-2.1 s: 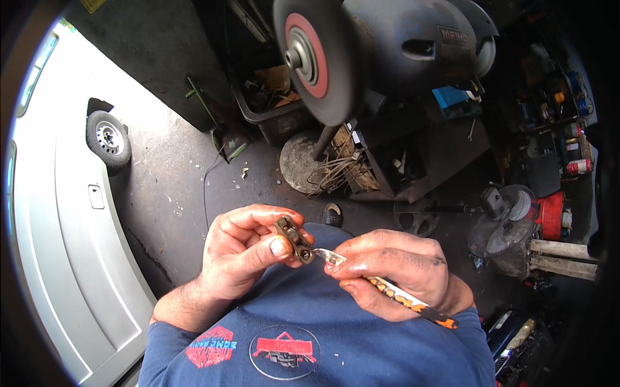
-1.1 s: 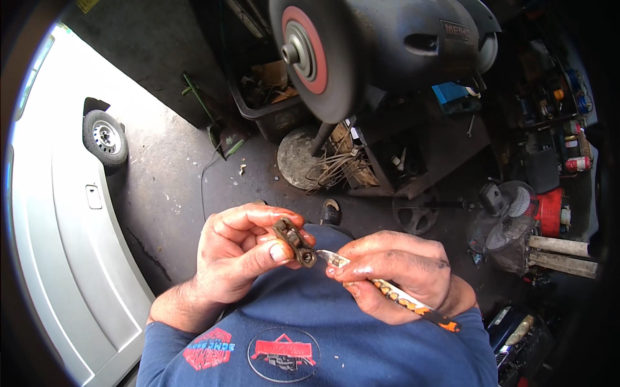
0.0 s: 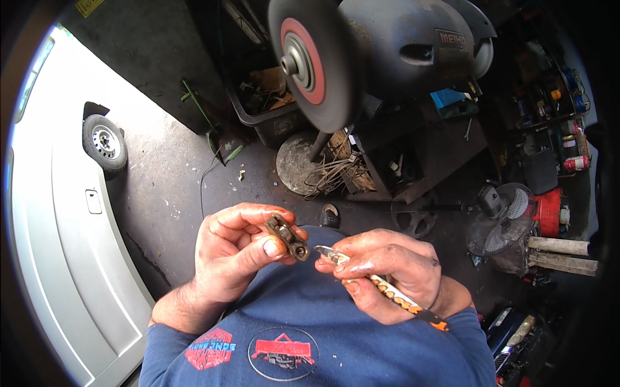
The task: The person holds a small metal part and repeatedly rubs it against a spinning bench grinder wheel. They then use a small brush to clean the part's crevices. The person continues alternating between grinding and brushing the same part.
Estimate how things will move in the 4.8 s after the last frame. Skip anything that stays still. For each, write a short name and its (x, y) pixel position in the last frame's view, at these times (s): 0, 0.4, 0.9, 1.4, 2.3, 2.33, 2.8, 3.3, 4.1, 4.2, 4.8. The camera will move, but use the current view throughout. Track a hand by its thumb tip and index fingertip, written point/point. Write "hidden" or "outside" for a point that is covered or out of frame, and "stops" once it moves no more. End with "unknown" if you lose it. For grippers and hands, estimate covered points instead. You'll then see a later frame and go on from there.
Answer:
small metal rocker arm: (288, 237) (295, 245) (298, 255) (296, 268) (280, 293) (278, 295) (281, 305) (285, 291) (300, 233) (308, 229) (309, 211)
orange and black scraper blade: (384, 286) (378, 290) (381, 301) (371, 311) (390, 328) (388, 329) (375, 327) (369, 318) (372, 262) (362, 258) (380, 215)
left hand: (277, 248)/(281, 215) (285, 257)/(287, 221) (288, 268)/(287, 229) (287, 280)/(287, 245) (274, 309)/(272, 278) (272, 310)/(270, 280) (277, 315)/(275, 290) (288, 299)/(279, 283) (286, 226)/(287, 219) (293, 219)/(294, 220) (310, 231)/(313, 198)
right hand: (348, 277)/(341, 270) (342, 281)/(335, 267) (350, 290)/(345, 286) (337, 300)/(333, 291) (352, 328)/(339, 320) (353, 329)/(340, 313) (336, 327)/(330, 314) (333, 318)/(325, 306) (331, 255)/(327, 226) (324, 252)/(324, 223) (332, 203)/(322, 209)

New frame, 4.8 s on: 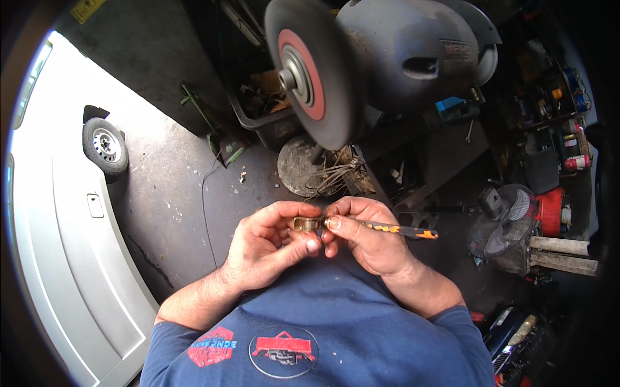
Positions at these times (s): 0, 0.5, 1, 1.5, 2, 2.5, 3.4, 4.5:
small metal rocker arm: (310, 223) (295, 247) (292, 257) (305, 280) (307, 234) (301, 251) (306, 266) (293, 258)
orange and black scraper blade: (380, 227) (387, 265) (384, 273) (392, 265) (394, 244) (398, 256) (402, 263) (396, 248)
left hand: (311, 244)/(314, 211) (295, 258)/(292, 232) (294, 268)/(293, 244) (298, 292)/(312, 270) (307, 245)/(315, 222) (302, 268)/(303, 239) (301, 277)/(315, 253) (287, 275)/(294, 246)
right hand: (332, 216)/(322, 221) (354, 266)/(342, 243) (342, 266)/(328, 251) (343, 284)/(325, 277) (339, 264)/(328, 256) (349, 254)/(344, 239) (344, 267)/(337, 253) (349, 256)/(347, 240)

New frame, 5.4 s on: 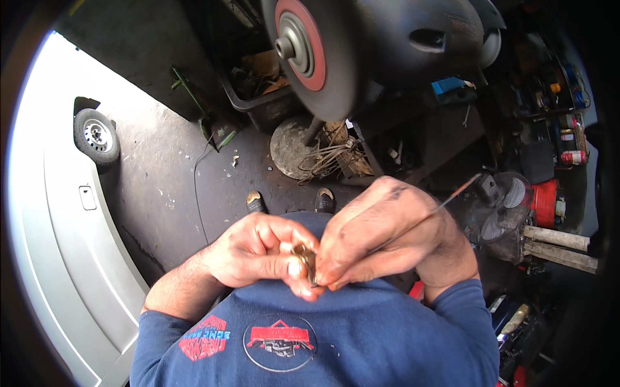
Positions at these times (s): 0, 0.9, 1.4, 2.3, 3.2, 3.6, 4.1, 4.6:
small metal rocker arm: (306, 262) (299, 236) (293, 232) (300, 236) (304, 258) (302, 243) (300, 234) (300, 238)
orange and black scraper blade: (402, 232) (396, 224) (400, 225) (400, 235) (404, 265) (406, 257) (407, 253) (405, 243)
left hand: (296, 265)/(318, 252) (287, 247)/(309, 226) (280, 244)/(302, 216) (289, 246)/(309, 219) (291, 270)/(312, 241) (291, 256)/(309, 228) (296, 246)/(300, 219) (297, 252)/(301, 224)
right hand: (341, 286)/(332, 275) (341, 249)/(335, 237) (341, 234)/(343, 217) (338, 242)/(342, 227) (335, 275)/(341, 260) (347, 258)/(354, 244) (340, 247)/(348, 229) (345, 244)/(354, 227)

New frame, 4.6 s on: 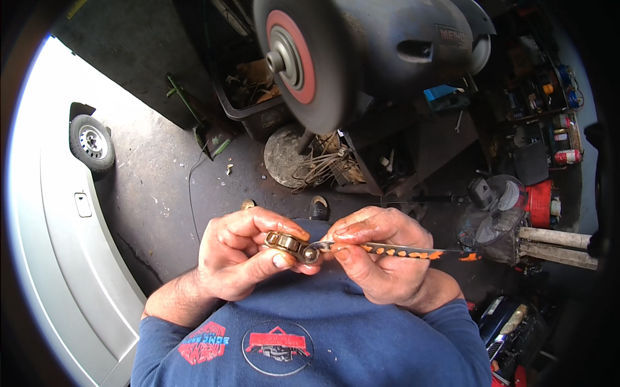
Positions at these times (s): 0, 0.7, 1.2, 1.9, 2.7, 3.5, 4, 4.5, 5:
small metal rocker arm: (293, 247) (295, 249) (296, 244) (296, 247) (285, 249) (294, 258) (287, 240) (292, 247) (309, 242)
orange and black scraper blade: (395, 251) (398, 258) (397, 257) (398, 246) (398, 257) (392, 287) (404, 244) (398, 261) (412, 261)
left hand: (290, 260)/(294, 233) (284, 260)/(300, 234) (292, 256)/(296, 230) (286, 256)/(302, 231) (280, 266)/(280, 234) (294, 270)/(292, 241) (287, 257)/(288, 224) (287, 259)/(292, 229) (301, 246)/(317, 232)
right hand: (337, 253)/(345, 236) (336, 256)/(343, 238) (336, 252)/(344, 237) (332, 257)/(331, 242) (342, 263)/(347, 248) (329, 277)/(339, 265) (349, 238)/(357, 224) (332, 252)/(337, 235) (345, 297)/(342, 284)

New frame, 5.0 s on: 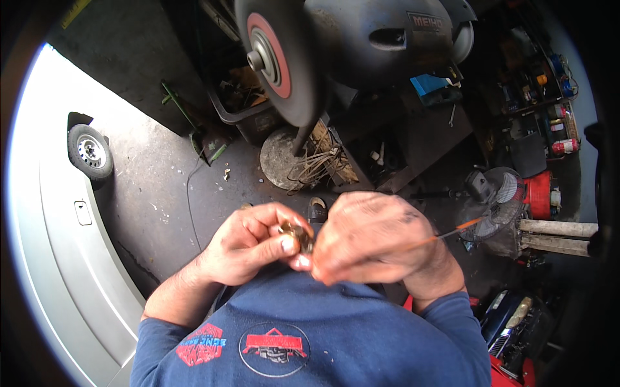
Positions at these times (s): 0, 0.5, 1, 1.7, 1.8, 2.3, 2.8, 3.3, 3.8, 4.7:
small metal rocker arm: (296, 235) (276, 243) (274, 236) (277, 248) (278, 252) (270, 246) (270, 241) (274, 242) (278, 234) (275, 261)
orange and black scraper blade: (399, 249) (389, 238) (374, 254) (385, 256) (387, 260) (387, 252) (382, 253) (384, 259) (368, 273) (378, 258)
left hand: (289, 238)/(305, 224) (279, 258)/(272, 230) (281, 252)/(267, 224) (283, 263)/(272, 232) (281, 265)/(270, 237) (273, 263)/(259, 233) (272, 256)/(260, 225) (275, 252)/(263, 228) (285, 247)/(270, 222) (278, 276)/(277, 246)
right hand: (331, 287)/(327, 273) (322, 240)/(328, 225) (309, 233)/(314, 218) (319, 246)/(327, 234) (323, 249)/(327, 235) (318, 246)/(324, 232) (315, 244)/(319, 230) (314, 240)/(320, 229) (302, 242)/(309, 230) (311, 267)/(309, 252)

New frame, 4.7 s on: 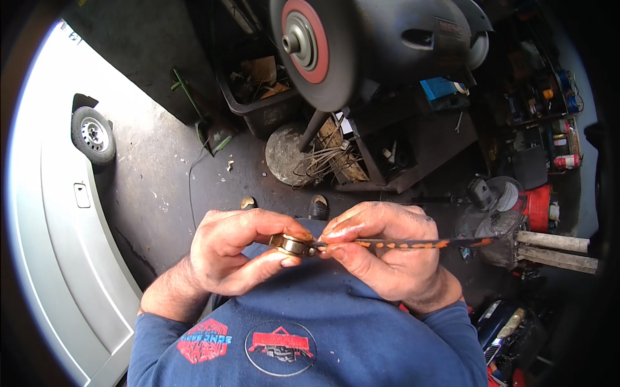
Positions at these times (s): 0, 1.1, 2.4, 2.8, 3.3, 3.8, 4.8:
small metal rocker arm: (294, 246) (292, 225) (400, 220) (431, 225) (438, 216) (442, 217) (375, 198)
orange and black scraper blade: (400, 244) (395, 245) (476, 218) (491, 217) (493, 192) (501, 187) (427, 153)
left hand: (296, 261)/(297, 230) (297, 238)/(290, 212) (387, 224)/(401, 201) (424, 233)/(431, 212) (432, 225)/(438, 204) (439, 230)/(441, 205) (375, 196)/(374, 188)
right hand: (332, 252)/(332, 235) (325, 239)/(326, 222) (442, 228)/(446, 212) (456, 227)/(457, 213) (460, 214)/(461, 202) (474, 202)/(476, 188) (409, 157)/(408, 157)

